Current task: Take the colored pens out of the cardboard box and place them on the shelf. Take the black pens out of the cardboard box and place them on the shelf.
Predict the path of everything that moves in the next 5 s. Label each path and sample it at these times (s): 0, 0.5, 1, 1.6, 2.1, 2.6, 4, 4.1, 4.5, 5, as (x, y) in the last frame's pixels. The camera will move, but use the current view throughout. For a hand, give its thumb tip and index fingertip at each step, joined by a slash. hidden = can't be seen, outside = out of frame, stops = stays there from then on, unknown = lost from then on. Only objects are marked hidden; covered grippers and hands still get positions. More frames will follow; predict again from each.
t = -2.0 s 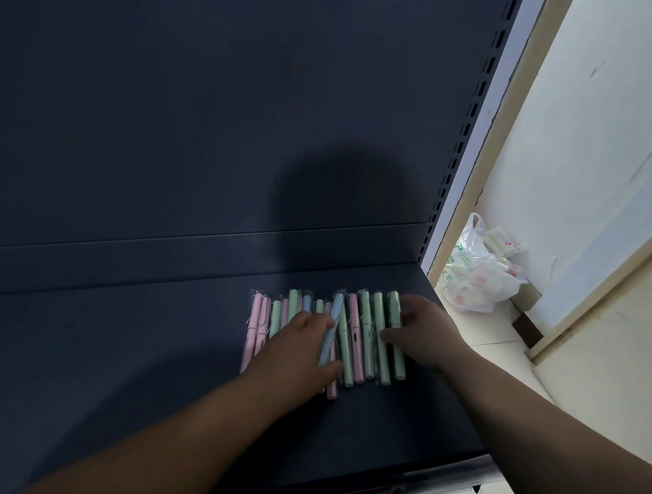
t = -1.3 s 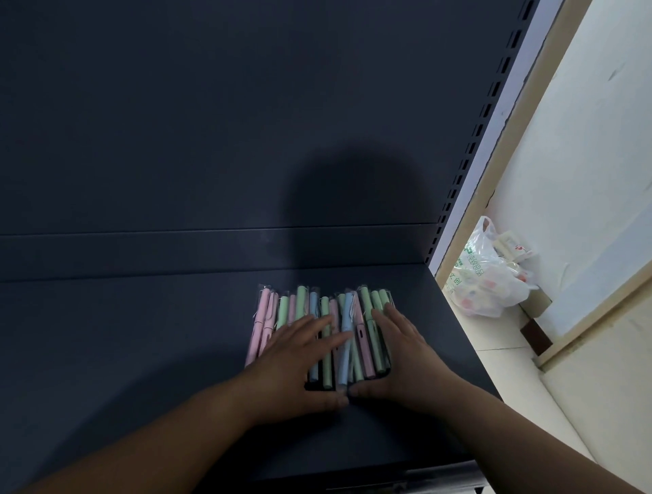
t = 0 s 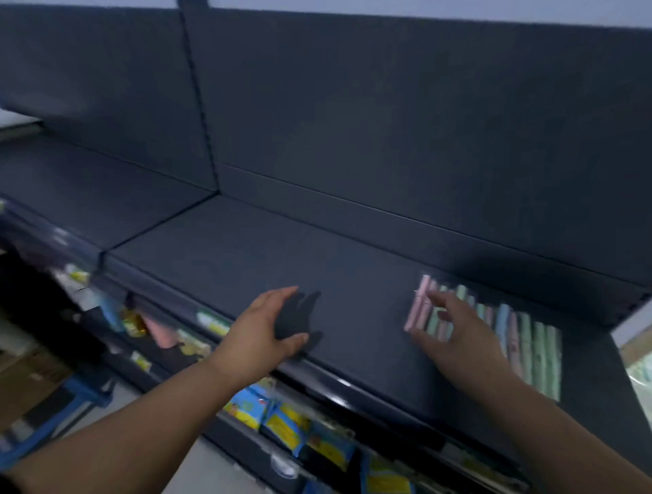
left hand: (305, 335)/(296, 285) outside outside outside outside outside outside outside outside outside
right hand: (409, 332)/(422, 294) (107, 491)/(139, 445) outside outside outside outside outside outside outside outside

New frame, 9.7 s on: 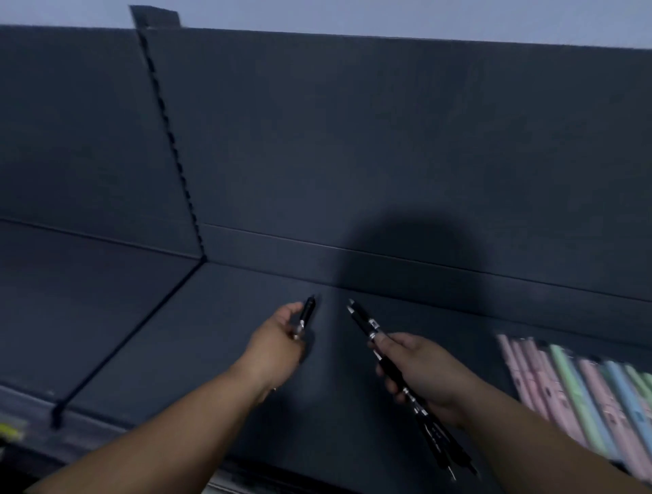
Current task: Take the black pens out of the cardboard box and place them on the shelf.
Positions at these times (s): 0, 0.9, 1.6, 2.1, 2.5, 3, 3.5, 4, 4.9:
black pen: (300, 328) (233, 319) (220, 318) (222, 321) (221, 326) (219, 324) (219, 324) hidden hidden
bunch of black pens: (402, 385) (296, 357) (291, 341) (243, 320) (226, 327) (225, 326) (227, 326) (229, 334) hidden
left hand: (301, 337)/(307, 305) (269, 341)/(288, 312) (219, 326)/(217, 302) (222, 330)/(230, 306) (225, 351)/(232, 311) (207, 365)/(234, 316) (216, 364)/(229, 316) outside unknown
right hand: (373, 332)/(366, 349) (263, 365)/(262, 344) (293, 283)/(289, 309) (247, 334)/(249, 323) (229, 389)/(239, 332) (237, 364)/(247, 318) (248, 357)/(253, 310) (195, 386)/(194, 348) outside

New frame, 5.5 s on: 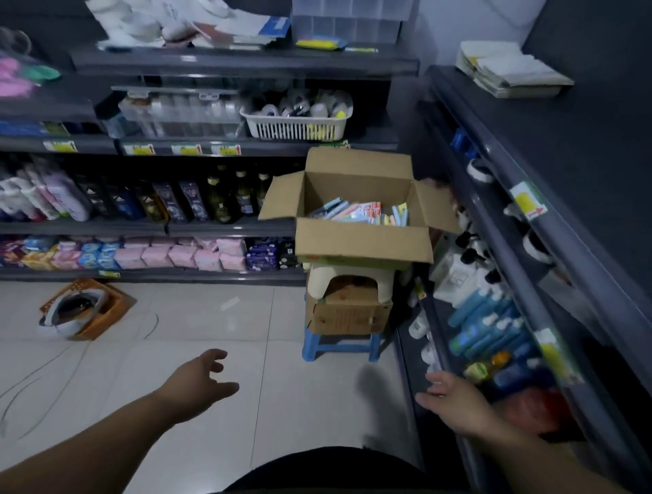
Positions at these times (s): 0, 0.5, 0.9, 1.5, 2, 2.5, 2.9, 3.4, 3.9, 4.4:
bunch of blue, pink and black pens: hidden (336, 214) (336, 214) (336, 214) (344, 223) (338, 220) (336, 214) (336, 192) (356, 183) (443, 274)
bunch of green, blue and pink pens: hidden hidden (380, 219) (380, 219) (378, 221) (360, 215) (364, 216) (384, 202) (416, 208) (475, 355)
left hand: (239, 385)/(227, 353) (320, 228)/(308, 210) (332, 197)/(325, 183) (347, 226)/(329, 207) (348, 221)/(336, 218) (343, 217)/(336, 218) (343, 209)/(339, 214) (348, 187)/(343, 189) (371, 177)/(367, 181) (463, 277)/(456, 282)
right hand: (414, 401)/(425, 380) (416, 229)/(420, 222) (393, 210)/(400, 206) (375, 223)/(381, 218) (374, 227)/(374, 228) (353, 219)/(353, 223) (350, 217)/(349, 219) (379, 195)/(380, 200) (425, 189)/(421, 191) (485, 332)/(471, 338)

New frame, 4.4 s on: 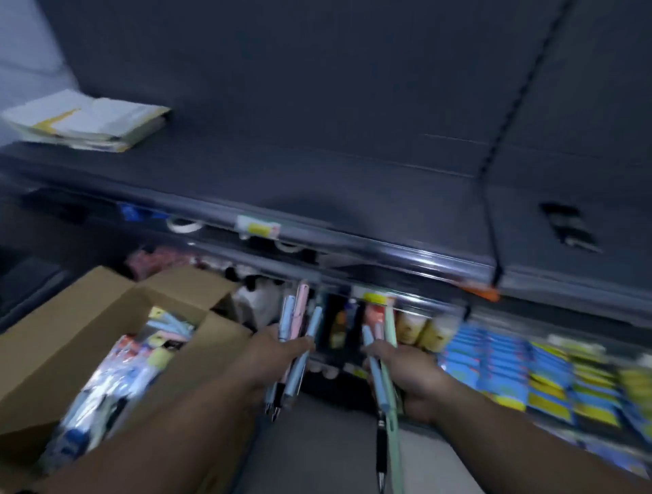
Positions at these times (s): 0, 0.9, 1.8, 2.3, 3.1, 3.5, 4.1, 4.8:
bunch of blue, pink and black pens: (292, 348) outside outside outside outside outside outside outside
bunch of green, blue and pink pens: (384, 377) outside outside outside outside outside outside outside
left hand: (310, 336)/(307, 343) outside outside outside outside outside outside outside
right hand: (362, 350)/(362, 365) outside outside outside outside outside outside outside

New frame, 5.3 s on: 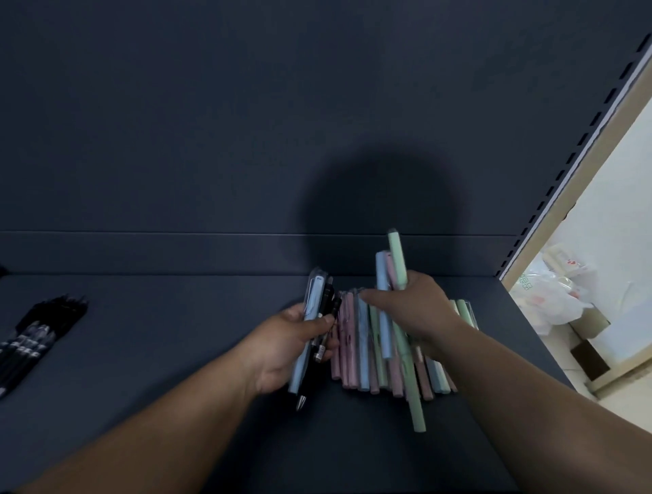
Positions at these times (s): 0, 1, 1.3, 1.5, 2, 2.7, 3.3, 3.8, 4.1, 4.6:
bunch of blue, pink and black pens: (310, 336) (296, 333) (323, 333) (320, 333) (336, 340) (336, 315) (318, 337) (345, 338) (334, 334) (302, 318)
bunch of green, blue and pink pens: (397, 316) (397, 317) (398, 319) (395, 316) (384, 301) (395, 314) (375, 315) (412, 304) (412, 312) (407, 318)
left hand: (335, 319)/(338, 314) (318, 313)/(321, 311) (328, 324)/(322, 300) (337, 309)/(329, 295) (348, 329)/(360, 332) (347, 309)/(355, 306) (351, 336)/(332, 332) (376, 365)/(352, 346) (357, 344)/(344, 344) (327, 312)/(315, 315)
right hand: (360, 291)/(382, 295) (358, 296)/(366, 299) (357, 298)/(370, 299) (354, 295)/(365, 295) (356, 265)/(361, 262) (363, 289)/(364, 290) (353, 300)/(360, 298) (396, 292)/(396, 293) (390, 303)/(394, 306) (390, 302)/(391, 310)

